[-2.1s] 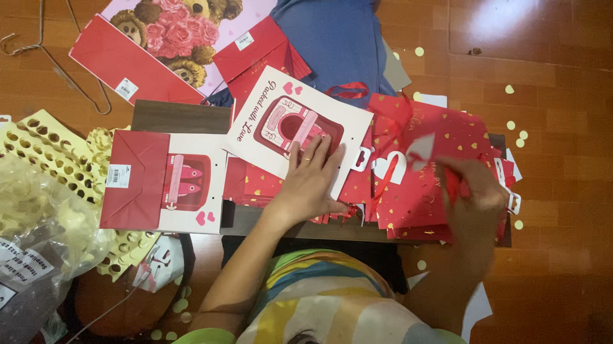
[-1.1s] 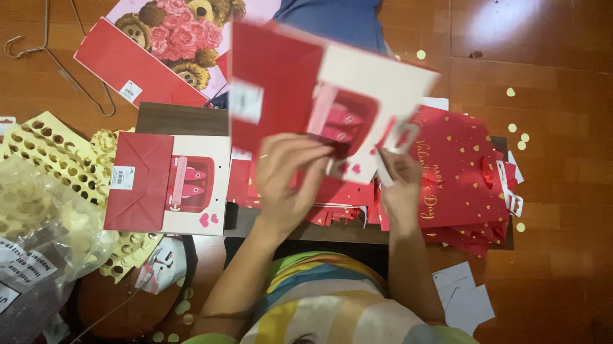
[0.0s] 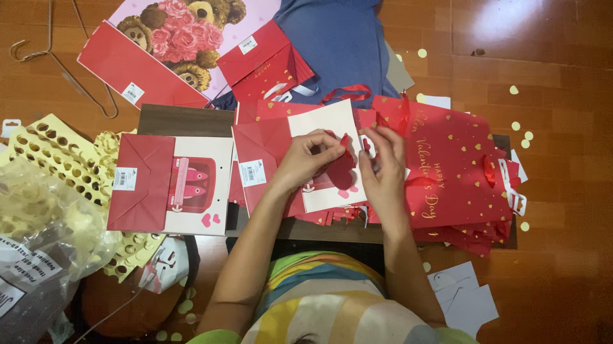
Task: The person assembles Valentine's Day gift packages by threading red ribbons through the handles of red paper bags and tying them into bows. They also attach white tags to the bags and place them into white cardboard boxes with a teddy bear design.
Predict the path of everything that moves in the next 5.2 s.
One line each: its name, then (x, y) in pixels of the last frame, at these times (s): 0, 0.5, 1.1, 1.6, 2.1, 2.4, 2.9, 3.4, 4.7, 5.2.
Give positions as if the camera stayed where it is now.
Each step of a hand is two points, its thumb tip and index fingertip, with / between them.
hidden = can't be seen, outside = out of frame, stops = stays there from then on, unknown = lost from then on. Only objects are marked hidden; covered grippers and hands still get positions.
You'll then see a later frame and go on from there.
red ribbon handle with heart tag: (341, 162) (338, 155) (328, 156) (333, 150) (335, 146) (333, 146) (328, 148) (326, 149) (326, 143) (318, 142)
left hand: (342, 152)/(342, 155) (334, 149)/(336, 154) (308, 140)/(311, 150) (336, 155)/(325, 140) (347, 157)/(344, 156) (340, 151)/(340, 150) (338, 165)/(336, 162) (339, 163)/(337, 162) (326, 134)/(324, 123) (328, 138)/(325, 138)
right hand: (360, 154)/(363, 132) (337, 173)/(347, 153) (344, 173)/(348, 152) (354, 166)/(362, 143) (352, 168)/(355, 144) (362, 160)/(360, 143) (348, 165)/(351, 158) (351, 164)/(354, 160) (352, 156)/(355, 139) (351, 151)/(346, 138)

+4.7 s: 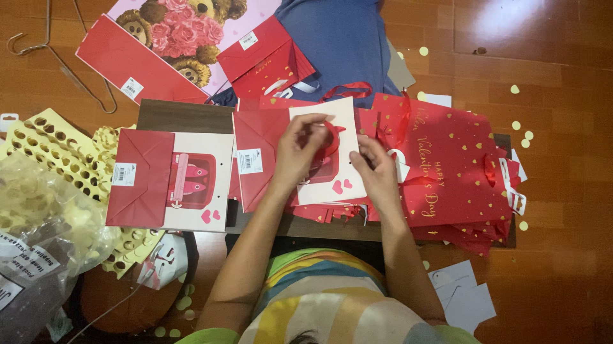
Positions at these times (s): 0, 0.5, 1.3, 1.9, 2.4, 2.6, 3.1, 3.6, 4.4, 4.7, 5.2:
white and red gift bag with pink print: (299, 155) (296, 155) (296, 155) (296, 155) (295, 156) (294, 156) (293, 155) (295, 156) (332, 85) (235, 141) (189, 186)
red ribbon handle with heart tag: (328, 140) (319, 140) (321, 143) (321, 143) (320, 143) (320, 144) (320, 143) (321, 144) (357, 240) (329, 233) (329, 233)
left hand: (327, 131)/(325, 121) (329, 136)/(326, 136) (331, 138)/(330, 132) (332, 138)/(331, 133) (327, 138)/(331, 128) (326, 141)/(331, 126) (327, 141)/(331, 125) (320, 140)/(328, 121) (380, 244)/(387, 243) (376, 224)/(385, 215) (377, 204)/(394, 198)
right hand: (353, 154)/(356, 136) (353, 149)/(348, 136) (345, 135)/(346, 128) (344, 131)/(344, 125) (345, 135)/(345, 129) (344, 138)/(344, 132) (344, 137)/(344, 132) (344, 130)/(338, 129) (404, 120)/(403, 115) (323, 141)/(322, 129) (318, 174)/(313, 155)

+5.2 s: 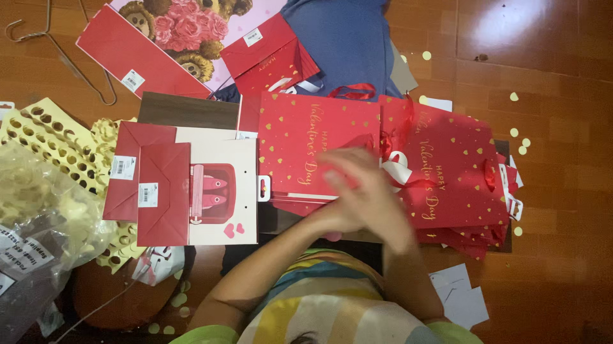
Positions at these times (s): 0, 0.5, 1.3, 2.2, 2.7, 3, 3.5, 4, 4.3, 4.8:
red ribbon handle with heart tag: (333, 234) (364, 218) stops
red ribbon handle with heart tag: (359, 146) (373, 151) (358, 149) (355, 154) (345, 144) (341, 147) stops
left hand: (382, 207)/(400, 201) (379, 154)/(360, 141) (336, 148)/(335, 150) (353, 141)/(350, 138) (339, 131)/(340, 132) (346, 139)/(345, 135) (345, 144)/(341, 145) (345, 146)/(339, 145) (345, 145)/(338, 146) (335, 144)/(330, 145)
right hand: (326, 175)/(322, 155) (392, 140)/(393, 126) (349, 164)/(357, 135) (360, 146)/(360, 134) (374, 137)/(375, 123) (367, 139)/(364, 132) (370, 136)/(365, 135) (357, 140)/(362, 139) (355, 140)/(362, 138) (362, 131)/(362, 136)

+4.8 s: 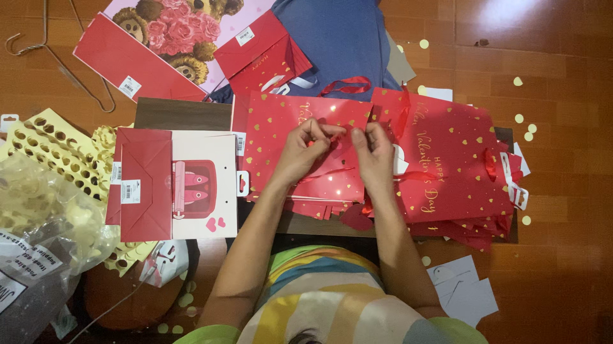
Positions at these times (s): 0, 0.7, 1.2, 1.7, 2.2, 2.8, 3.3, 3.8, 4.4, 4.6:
red gift bag with gold hearts: (306, 147) (305, 143) (294, 134) (294, 134) (295, 135) (297, 134) (298, 133) (380, 94) (382, 91) (360, 89)
red ribbon handle with heart tag: (328, 145) (334, 146) (319, 132) (320, 131) (321, 132) (322, 127) (321, 126) (323, 150) (368, 208) (369, 196)
left hand: (326, 141)/(321, 143) (349, 175)/(343, 157) (335, 144)/(327, 142) (337, 150)/(331, 143) (340, 154)/(332, 145) (326, 140)/(321, 139) (325, 136)/(307, 108) (335, 153)/(329, 132) (386, 181)/(381, 182) (375, 233)/(375, 207)
right hand: (353, 127)/(353, 132) (381, 132)/(364, 121) (352, 149)/(347, 136) (350, 149)/(349, 137) (352, 147)/(356, 141) (368, 132)/(359, 129) (351, 144)/(352, 130) (421, 138)/(431, 128) (443, 142)/(452, 122) (414, 146)/(430, 124)

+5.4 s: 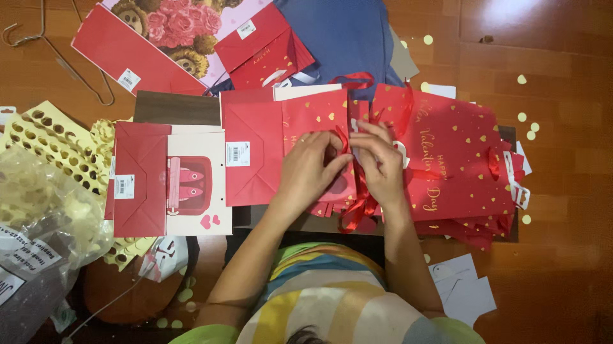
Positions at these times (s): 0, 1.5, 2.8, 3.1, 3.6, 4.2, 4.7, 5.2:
red gift bag with gold hearts: (289, 149) (298, 153) (296, 127) (297, 128) (298, 128) (292, 135) stops
red ribbon handle with heart tag: (340, 153) (335, 156) (331, 142) (331, 143) (330, 146) (329, 163) stops
left hand: (350, 159)/(336, 151) (332, 164)/(328, 147) (337, 143)/(334, 140) (333, 140)/(329, 144) (315, 120)/(306, 106) (331, 123)/(331, 118) stops
right hand: (360, 150)/(350, 142) (348, 165)/(365, 116) (357, 147)/(352, 141) (357, 143)/(353, 136) (351, 146)/(351, 134) (349, 128)/(344, 109) (348, 124)/(345, 114) (351, 126)/(352, 121)

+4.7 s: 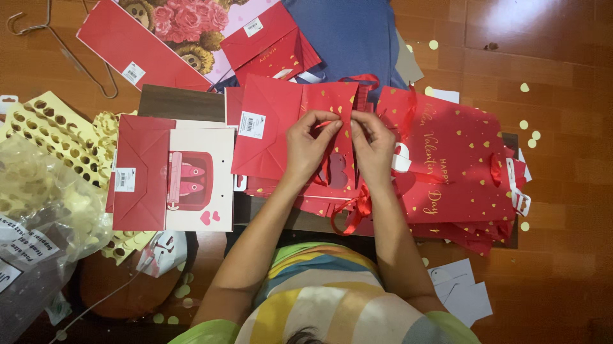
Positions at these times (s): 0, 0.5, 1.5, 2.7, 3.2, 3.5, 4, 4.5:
red gift bag with gold hearts: (296, 132) (297, 132) (295, 133) (296, 133) (296, 133) (335, 109) (348, 71) (205, 176)
red ribbon handle with heart tag: (331, 162) (330, 164) (327, 163) (328, 160) (330, 152) (350, 167) (366, 193) (359, 199)
left hand: (337, 123)/(335, 116) (337, 123)/(335, 118) (328, 120)/(327, 120) (332, 122)/(327, 125) (323, 123)/(319, 124) (354, 163)/(346, 158) (358, 182)/(361, 176) (354, 172)/(357, 146)
right hand: (352, 123)/(350, 112) (355, 125)/(357, 120) (348, 124)/(349, 119) (353, 120)/(350, 120) (351, 123)/(350, 117) (388, 121)/(393, 121) (419, 126)/(427, 110) (325, 148)/(331, 118)

